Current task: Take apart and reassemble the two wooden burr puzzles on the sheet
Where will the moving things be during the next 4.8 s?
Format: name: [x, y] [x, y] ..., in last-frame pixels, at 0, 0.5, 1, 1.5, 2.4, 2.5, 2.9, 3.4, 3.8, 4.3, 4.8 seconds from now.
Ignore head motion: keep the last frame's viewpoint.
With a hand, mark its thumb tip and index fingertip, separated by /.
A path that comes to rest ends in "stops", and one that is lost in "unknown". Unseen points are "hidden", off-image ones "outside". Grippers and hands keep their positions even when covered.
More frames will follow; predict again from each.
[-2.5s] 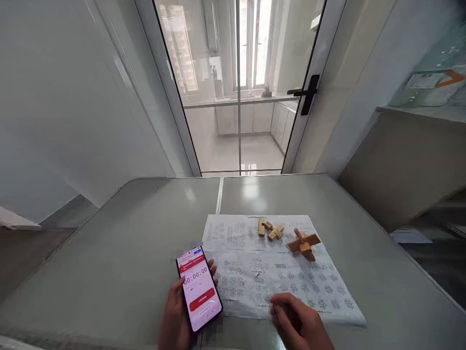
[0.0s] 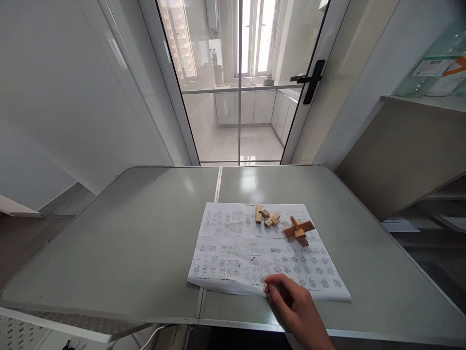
light wooden notched puzzle piece: [268, 216] [268, 216] [268, 216] [268, 216] [235, 220] [231, 221] [214, 223] [247, 254] [245, 250] stops
light wooden notched puzzle piece: [272, 220] [272, 220] [272, 220] [272, 220] [208, 211] [203, 212] [219, 216] [253, 254] [253, 251] stops
right hand: [268, 286]/[264, 290] [269, 289]/[264, 292] [296, 232]/[307, 246] [294, 227]/[301, 248] [295, 232]/[299, 252] [295, 232]/[299, 252] [295, 231]/[303, 254] [256, 252]/[243, 244] [253, 250]/[245, 238] [255, 249]/[247, 238] [256, 246]/[252, 236]

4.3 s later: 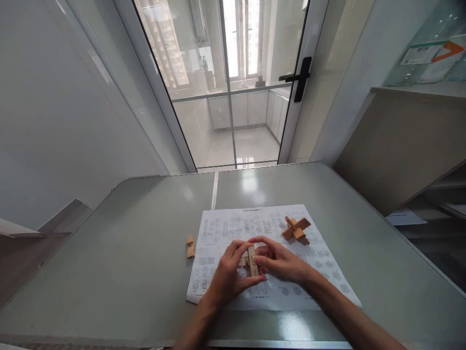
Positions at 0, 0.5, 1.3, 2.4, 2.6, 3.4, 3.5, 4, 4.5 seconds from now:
light wooden notched puzzle piece: [190, 247] [190, 247] [190, 247] [182, 246] [180, 245] [194, 240] [205, 235] [215, 225] [216, 228]
light wooden notched puzzle piece: [245, 261] [243, 259] [243, 271] [195, 242] [195, 242] [202, 226] [214, 221] [223, 217] [223, 224]
light wooden notched puzzle piece: [253, 261] [254, 258] [258, 278] [222, 234] [220, 227] [222, 225] [224, 224] [227, 223] [230, 223]
left hand: [265, 280]/[256, 247] [256, 264]/[252, 246] [243, 273]/[255, 280] [198, 245]/[195, 238] [197, 247]/[195, 241] [204, 233]/[204, 231] [212, 230]/[212, 227] [222, 224]/[222, 221] [219, 236]/[215, 223]
right hand: [255, 259]/[247, 246] [256, 256]/[252, 244] [256, 283]/[254, 301] [224, 240]/[229, 251] [220, 235]/[224, 227] [224, 238]/[228, 229] [226, 237]/[229, 228] unknown

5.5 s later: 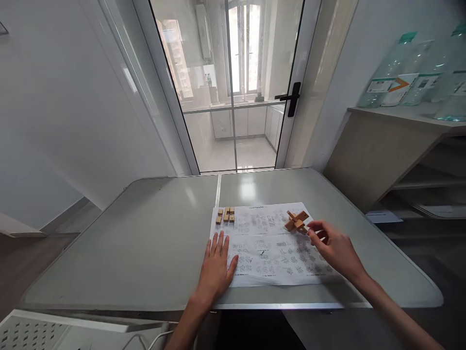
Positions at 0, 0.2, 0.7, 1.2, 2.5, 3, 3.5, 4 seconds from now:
dark wooden cross burr puzzle: [296, 222] [298, 223] [287, 228] [260, 241] [258, 233] [257, 236] [257, 236] [257, 241]
left hand: [236, 256]/[230, 236] [234, 256]/[232, 238] [245, 266]/[245, 245] [272, 285]/[263, 228] [269, 271]/[261, 230] [266, 272]/[262, 232] [266, 274]/[263, 234] [265, 274]/[265, 237]
right hand: [308, 230]/[308, 230] [301, 225]/[306, 239] [289, 224]/[296, 244] [267, 243]/[281, 266] [265, 236]/[267, 250] [266, 239]/[268, 253] [267, 241]/[270, 256] [269, 250]/[268, 255]

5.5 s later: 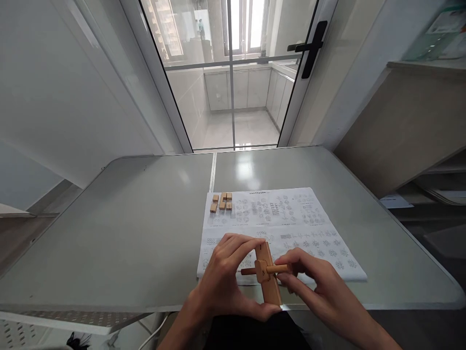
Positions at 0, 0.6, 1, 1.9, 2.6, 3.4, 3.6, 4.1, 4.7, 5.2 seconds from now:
dark wooden cross burr puzzle: [267, 271] [271, 285] [274, 284] [265, 255] [265, 256] [265, 255] [266, 256] [266, 253] [265, 251] [267, 255]
left hand: [278, 310]/[269, 244] [284, 334]/[275, 255] [276, 298]/[276, 258] [277, 282]/[267, 239] [273, 283]/[261, 235] [259, 258]/[258, 253] [263, 258]/[263, 254] [285, 287]/[271, 228] [284, 281]/[269, 231] [285, 282]/[273, 234]
right hand: [278, 273]/[276, 273] [290, 288]/[282, 292] [295, 294]/[276, 296] [273, 255]/[269, 259] [274, 255]/[272, 259] [273, 255]/[273, 258] [274, 256]/[273, 262] [274, 251]/[276, 258] [274, 247]/[276, 254] [275, 254]/[277, 261]

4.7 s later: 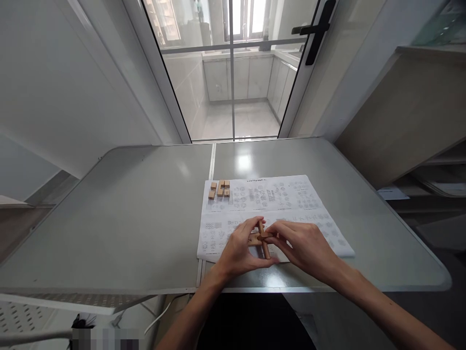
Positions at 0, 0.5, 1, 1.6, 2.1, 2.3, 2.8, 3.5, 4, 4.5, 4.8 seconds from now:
dark wooden cross burr puzzle: [262, 238] [264, 241] [262, 238] [262, 241] [262, 245] [262, 246] [265, 251] [266, 251] [268, 261] [267, 267] [265, 261]
left hand: [280, 265]/[267, 219] [281, 267]/[270, 222] [280, 267]/[266, 219] [278, 271]/[266, 223] [277, 277]/[267, 226] [275, 276]/[267, 227] [272, 282]/[271, 229] [279, 284]/[272, 230] [280, 293]/[275, 231] [280, 306]/[274, 233] [277, 295]/[270, 230]
right hand: [271, 233]/[273, 240] [271, 240]/[273, 247] [274, 239]/[269, 234] [270, 236]/[272, 243] [268, 238]/[277, 255] [269, 239]/[282, 258] [274, 245]/[277, 260] [279, 253]/[272, 245] [285, 263]/[277, 268] [286, 272]/[273, 274] [280, 263]/[270, 263]

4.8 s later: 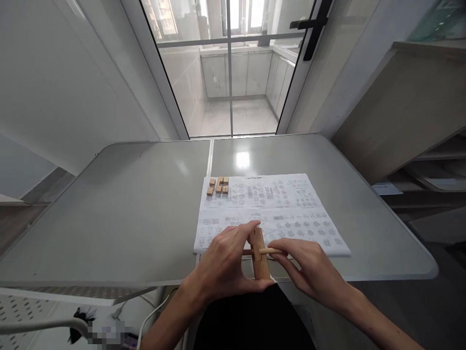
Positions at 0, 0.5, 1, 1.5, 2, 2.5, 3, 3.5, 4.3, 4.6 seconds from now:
dark wooden cross burr puzzle: [260, 252] [259, 236] [260, 238] [273, 246] [274, 249] [262, 242] [266, 243] [267, 240] [264, 236] [266, 230]
dark wooden notched slat: hidden hidden hidden hidden hidden hidden hidden [270, 250] [251, 233] [210, 207]
left hand: [271, 283]/[265, 222] [269, 264]/[261, 217] [268, 264]/[263, 225] [278, 264]/[276, 224] [287, 285]/[274, 225] [284, 280]/[264, 221] [283, 284]/[266, 220] [284, 274]/[270, 220] [265, 260]/[251, 211] [222, 213]/[201, 192]
right hand: [274, 253]/[265, 254] [271, 239]/[262, 240] [270, 240]/[265, 243] [279, 245]/[273, 241] [274, 260]/[268, 247] [273, 238]/[274, 258] [277, 241]/[278, 265] [277, 239]/[274, 243] [276, 233]/[271, 237] [278, 227]/[273, 230]

